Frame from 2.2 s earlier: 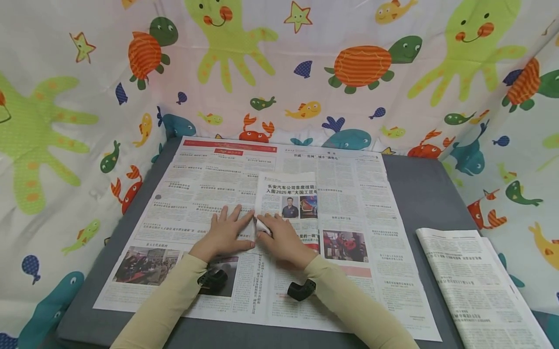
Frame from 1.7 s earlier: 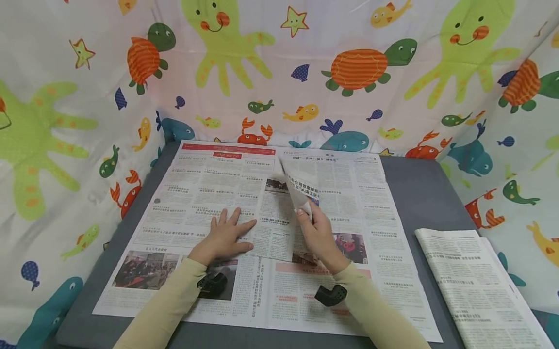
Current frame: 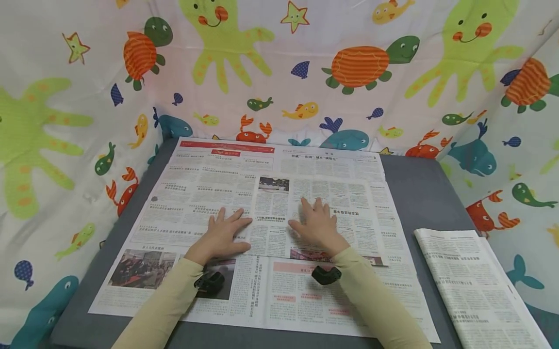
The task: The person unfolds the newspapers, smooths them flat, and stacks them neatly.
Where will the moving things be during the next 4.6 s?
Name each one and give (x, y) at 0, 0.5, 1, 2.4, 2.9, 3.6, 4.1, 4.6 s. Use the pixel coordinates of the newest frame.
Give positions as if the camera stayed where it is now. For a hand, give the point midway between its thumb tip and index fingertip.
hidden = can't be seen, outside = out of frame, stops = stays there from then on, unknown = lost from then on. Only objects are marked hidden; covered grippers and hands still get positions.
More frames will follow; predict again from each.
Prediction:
newspaper with city photos: (316, 219) (317, 220) (314, 217) (296, 210) stops
right hand: (301, 208) (289, 212) (286, 209) (307, 226) (263, 233) (253, 233) (264, 222) (305, 188)

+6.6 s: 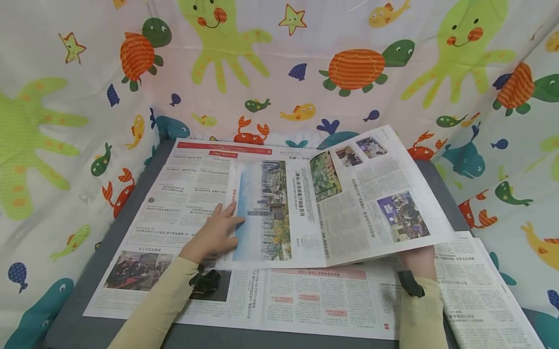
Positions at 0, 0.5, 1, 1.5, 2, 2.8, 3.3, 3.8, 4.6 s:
newspaper with city photos: (319, 206) (311, 205) (308, 207) (307, 208) (306, 206) (299, 226) stops
left hand: (243, 227) (229, 220) (243, 216) (264, 223) (263, 227) (302, 301) (313, 302) (312, 303) (365, 264)

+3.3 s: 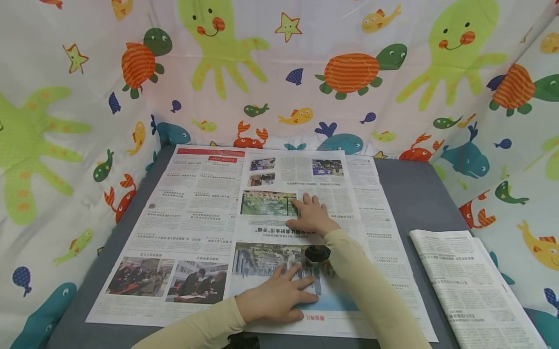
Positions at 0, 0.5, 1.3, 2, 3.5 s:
left hand: (313, 304) (311, 305) (364, 266) (372, 272) (366, 240)
right hand: (291, 209) (297, 207) (370, 224) (369, 227) (364, 239)

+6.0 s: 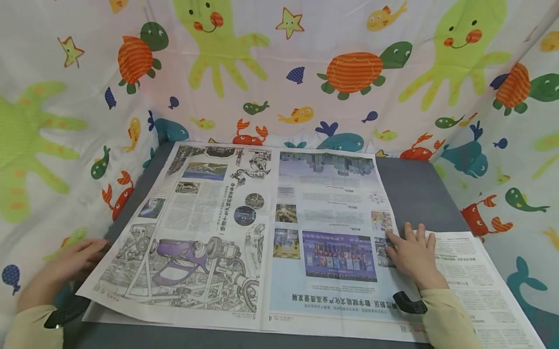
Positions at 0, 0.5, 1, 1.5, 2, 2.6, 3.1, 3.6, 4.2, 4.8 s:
newspaper with red calligraphy masthead: (475, 290) (475, 290) (475, 290) (475, 290) (475, 290) (475, 290) (475, 290) (480, 291) (418, 251) (367, 219)
left hand: (107, 239) (108, 202) (265, 209) (274, 221) (240, 213) (180, 214) unknown
right hand: (387, 239) (380, 225) (304, 209) (273, 220) (295, 219) (356, 222) (361, 221) (422, 252) unknown

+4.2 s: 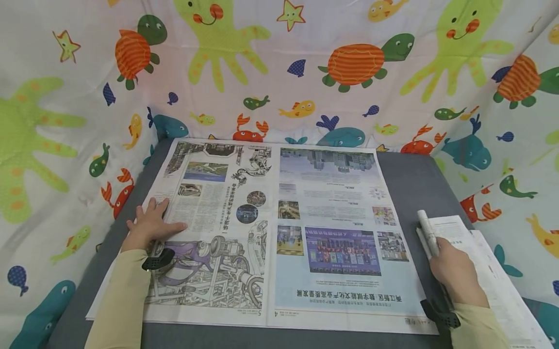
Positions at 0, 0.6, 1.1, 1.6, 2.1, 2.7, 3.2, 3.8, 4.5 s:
newspaper with red calligraphy masthead: (421, 245) (370, 213) (324, 213) (306, 212) (298, 213) stops

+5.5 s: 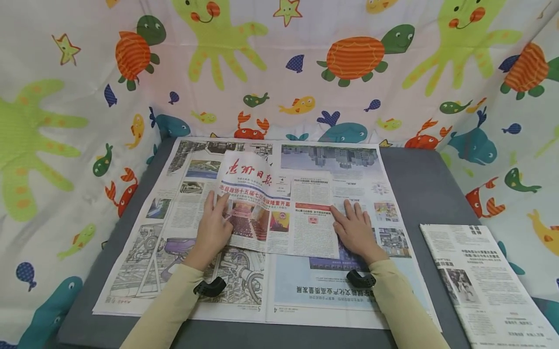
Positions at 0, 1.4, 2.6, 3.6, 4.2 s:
newspaper with red calligraphy masthead: (275, 208) (269, 209) (286, 218) stops
left hand: (231, 206) (298, 218) (307, 234) (336, 249) (332, 241)
right hand: (335, 214) (337, 210) (332, 225) (332, 225) (335, 217)

